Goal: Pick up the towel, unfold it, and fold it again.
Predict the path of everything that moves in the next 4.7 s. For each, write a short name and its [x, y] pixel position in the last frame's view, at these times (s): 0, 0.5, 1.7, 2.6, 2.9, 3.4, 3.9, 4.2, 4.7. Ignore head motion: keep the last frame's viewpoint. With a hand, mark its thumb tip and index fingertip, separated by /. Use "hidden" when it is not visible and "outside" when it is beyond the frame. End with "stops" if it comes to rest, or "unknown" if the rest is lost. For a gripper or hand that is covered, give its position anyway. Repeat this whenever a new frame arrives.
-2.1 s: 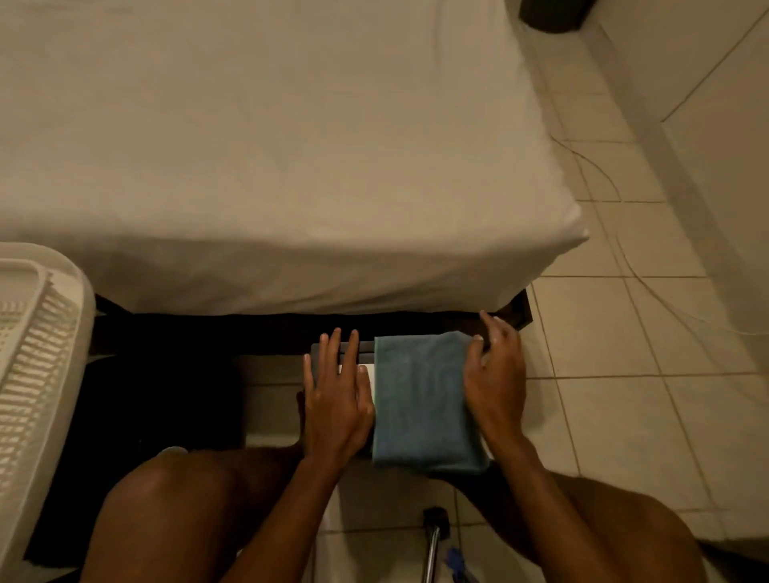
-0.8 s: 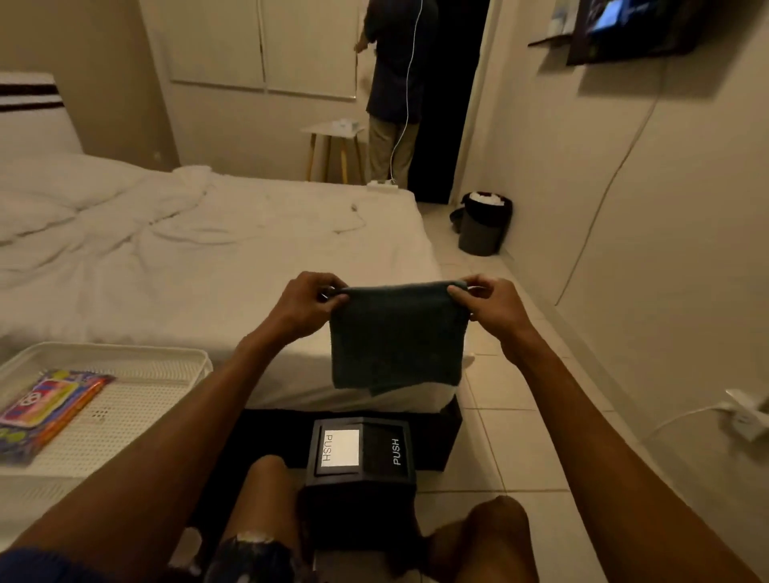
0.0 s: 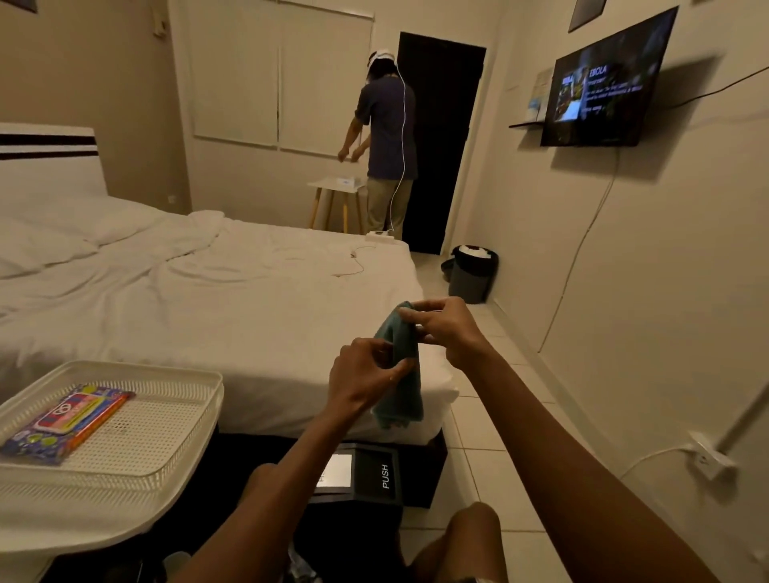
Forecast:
blue towel: [401, 364] [401, 372] [316, 347] [374, 413] [402, 431] [391, 414] [353, 467] [348, 486] [351, 480]
left hand: [412, 357]/[399, 347] [411, 363]/[396, 356] [278, 272]/[286, 271] [295, 298]/[289, 304] [295, 358]/[290, 348] [306, 375]/[302, 382] [300, 431]/[290, 439] [301, 443]/[289, 453] [299, 474]/[298, 491]
right hand: [401, 312]/[408, 308] [400, 332]/[397, 324] [365, 303]/[360, 326] [490, 341]/[473, 347] [509, 352]/[493, 358] [447, 375]/[448, 391] [393, 432]/[406, 450] [394, 441]/[401, 457] [399, 468]/[412, 465]

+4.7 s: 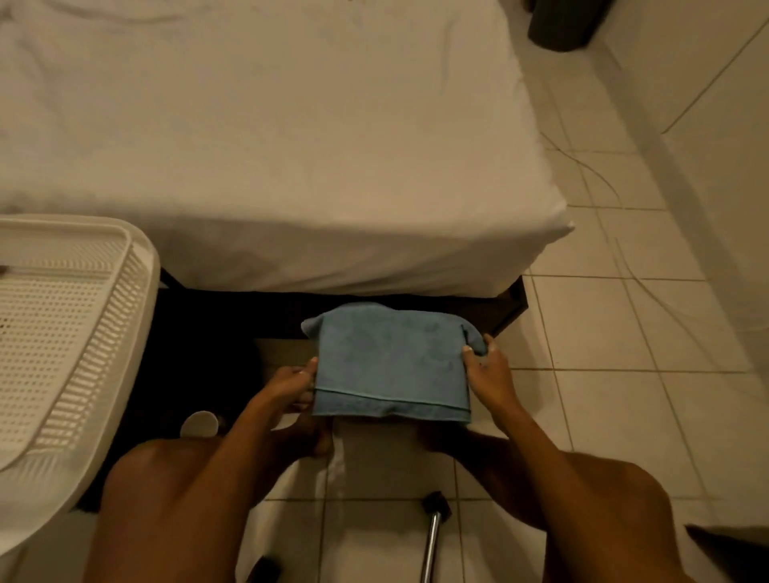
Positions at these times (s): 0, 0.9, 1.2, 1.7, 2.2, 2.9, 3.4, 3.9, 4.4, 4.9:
blue towel: [393, 361] [382, 358] [375, 358] [377, 362] [383, 359] [377, 361] [373, 364] [373, 365] [369, 366] [365, 373]
left hand: [317, 355]/[319, 379] [306, 382]/[314, 394] [294, 386]/[301, 389] [293, 389]/[305, 393] [309, 405]/[307, 404] [292, 395]/[297, 381] [282, 391]/[289, 375] [276, 382]/[287, 375] [285, 384]/[282, 378] [280, 388]/[279, 380]
right hand: [463, 346]/[479, 334] [390, 383]/[395, 358] [357, 390]/[363, 372] [313, 388]/[321, 378] [312, 377]/[317, 374] [321, 377]/[322, 381] [317, 381]/[319, 383] [319, 383]/[318, 384] [315, 392]/[317, 392] [314, 313]/[311, 309]

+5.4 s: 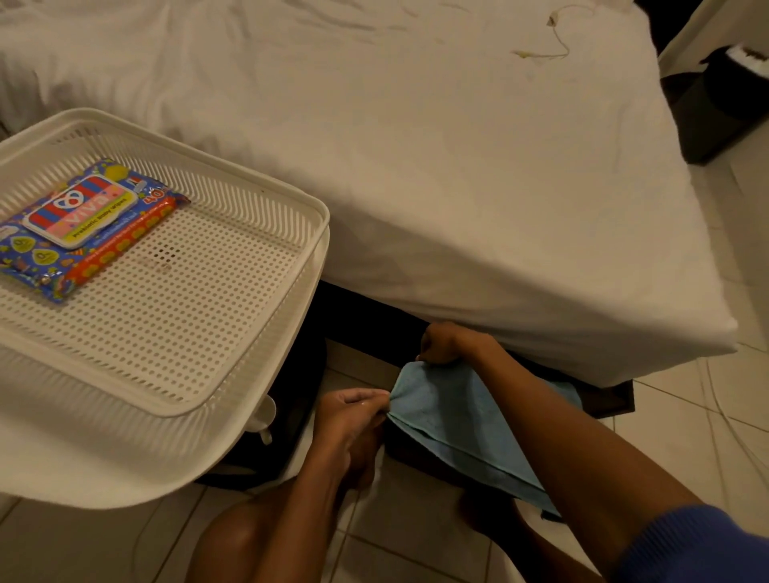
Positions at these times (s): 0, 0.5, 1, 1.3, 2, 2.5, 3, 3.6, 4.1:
blue towel: [475, 427] [500, 420] [752, 430] outside outside outside [760, 404] [657, 563] outside
left hand: [391, 403]/[393, 399] [404, 405]/[401, 398] [683, 310]/[674, 299] unknown
right hand: [417, 357]/[428, 355] [465, 312]/[467, 314] outside unknown

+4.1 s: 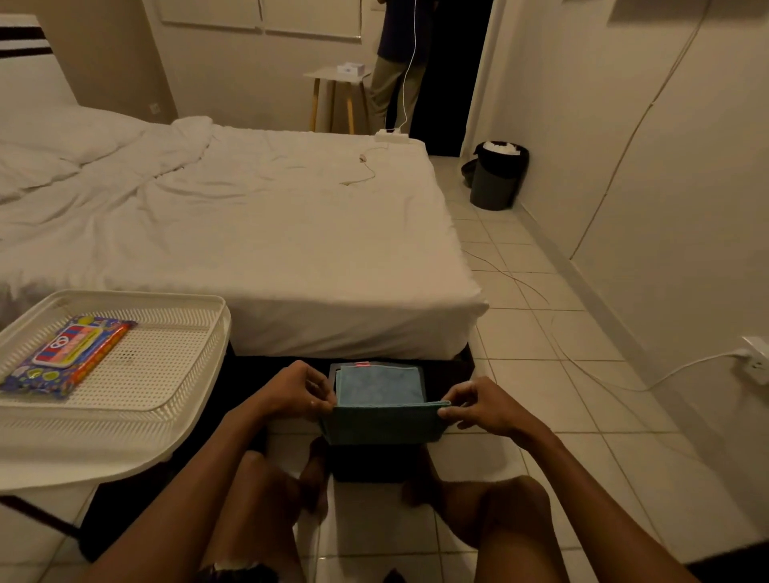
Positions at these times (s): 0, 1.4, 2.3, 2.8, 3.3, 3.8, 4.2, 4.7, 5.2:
blue towel: [383, 406] [383, 400] [380, 396] [380, 398] [381, 389] [392, 372] [359, 342] [341, 354] [323, 276]
left hand: [329, 410]/[330, 406] [345, 369]/[346, 362] [335, 480]/[364, 418] [348, 462]/[366, 418] [372, 461]/[369, 422] [354, 368]/[362, 362] [371, 305]/[382, 297] [352, 288]/[343, 294] [229, 175]/[242, 161]
right hand: [441, 411]/[438, 409] [415, 370]/[419, 365] [417, 466]/[412, 418] [416, 455]/[414, 418] [412, 412]/[412, 402] [423, 371]/[419, 371] [390, 348]/[402, 326] [386, 328]/[389, 321] [396, 176]/[397, 168]

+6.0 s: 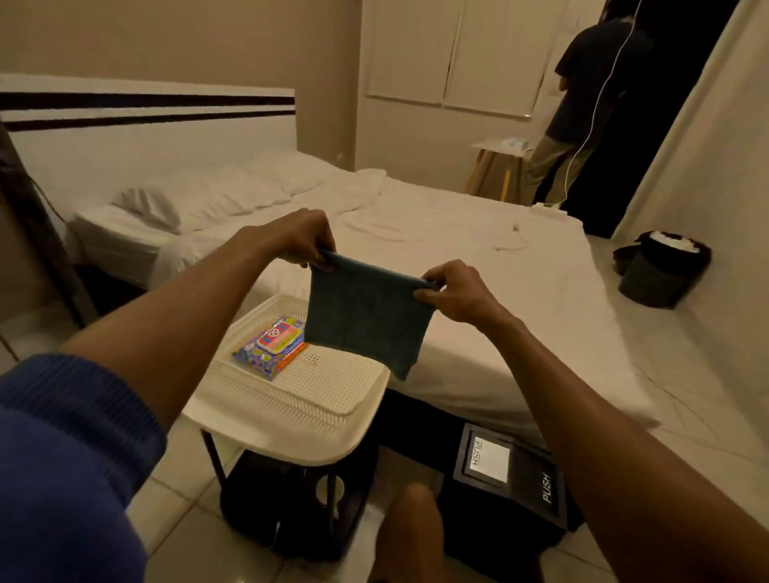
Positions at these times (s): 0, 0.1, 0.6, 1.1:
blue towel: [367, 313] [354, 308] [338, 306] [328, 369]
left hand: [327, 267]/[331, 261] [315, 266]/[321, 262] [293, 280]/[301, 276] [316, 325]/[313, 321]
right hand: [417, 290]/[417, 285] [401, 290]/[400, 285] [372, 300]/[371, 298] [372, 343]/[371, 339]

